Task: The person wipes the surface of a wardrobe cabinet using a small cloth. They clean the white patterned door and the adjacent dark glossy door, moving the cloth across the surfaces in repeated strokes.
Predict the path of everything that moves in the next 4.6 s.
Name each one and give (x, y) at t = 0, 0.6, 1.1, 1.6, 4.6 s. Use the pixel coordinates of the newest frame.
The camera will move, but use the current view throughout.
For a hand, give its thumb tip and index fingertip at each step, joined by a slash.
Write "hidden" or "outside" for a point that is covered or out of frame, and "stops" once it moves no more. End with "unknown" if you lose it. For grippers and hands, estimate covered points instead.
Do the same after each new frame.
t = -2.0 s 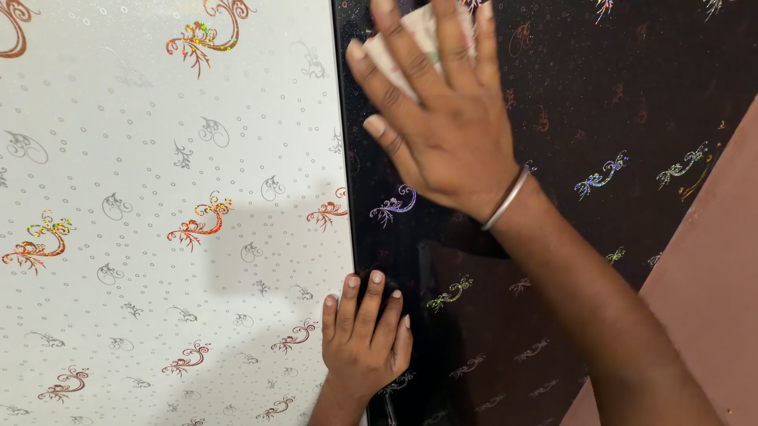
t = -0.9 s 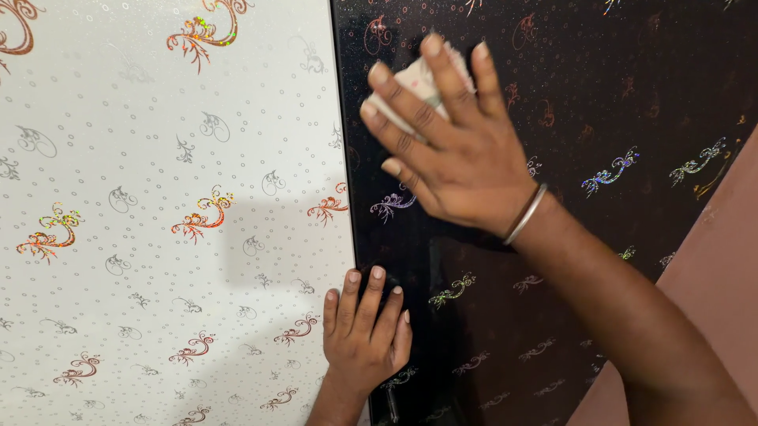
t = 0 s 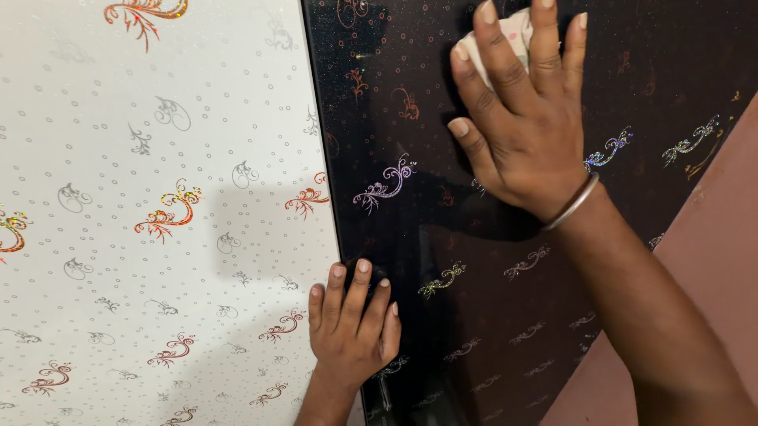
small white and pink cloth: (507, 47) (608, 20) hidden hidden hidden
left hand: (390, 304)/(385, 282) (386, 302)/(380, 279) (382, 303)/(374, 280) (384, 302)/(374, 279) (483, 155)/(477, 81)
right hand: (454, 121)/(448, 51) (544, 84)/(562, 8) (703, 26)/(696, 13) outside outside

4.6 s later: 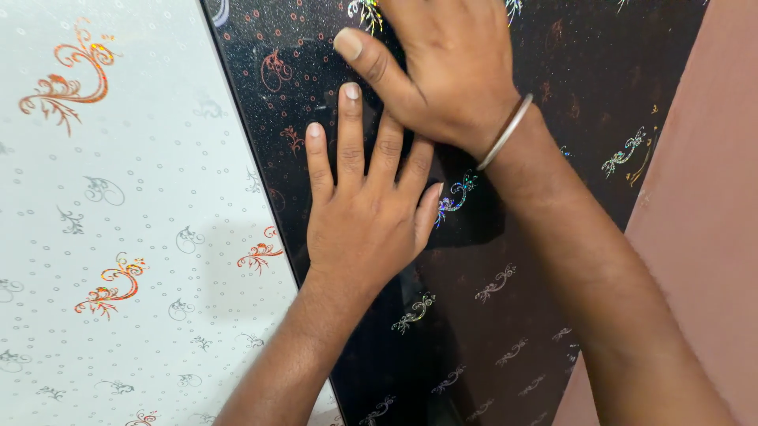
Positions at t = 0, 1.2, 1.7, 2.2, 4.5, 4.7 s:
left hand: (440, 185)/(423, 127) (435, 197)/(419, 146) (430, 198)/(418, 127) (428, 193)/(413, 124) (436, 203)/(422, 134) (434, 216)/(421, 150)
right hand: (350, 51)/outside (307, 68)/outside outside outside unknown

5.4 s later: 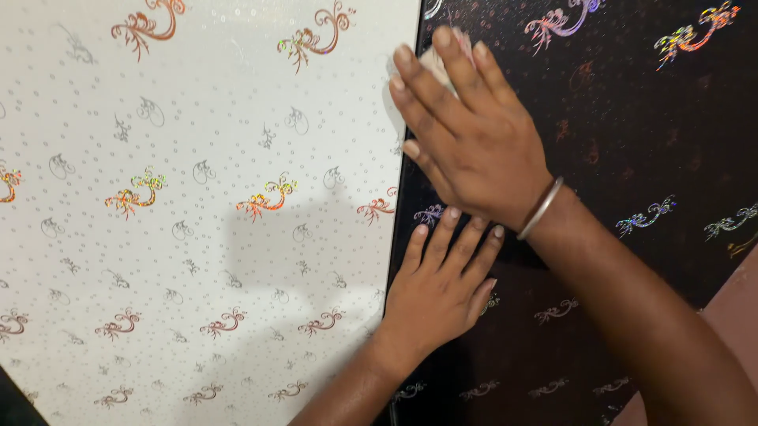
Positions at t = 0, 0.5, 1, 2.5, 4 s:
small white and pink cloth: (443, 64) (438, 176) (440, 238) (450, 327) (558, 354)
left hand: (492, 280)/(497, 231) (473, 318)/(474, 287) (460, 345)/(455, 316) (438, 395)/(437, 384) (434, 406)/(445, 384)
right hand: (405, 147)/(394, 80) (411, 238)/(395, 192) (412, 285)/(399, 252) (444, 347)/(441, 332) (541, 370)/(551, 359)

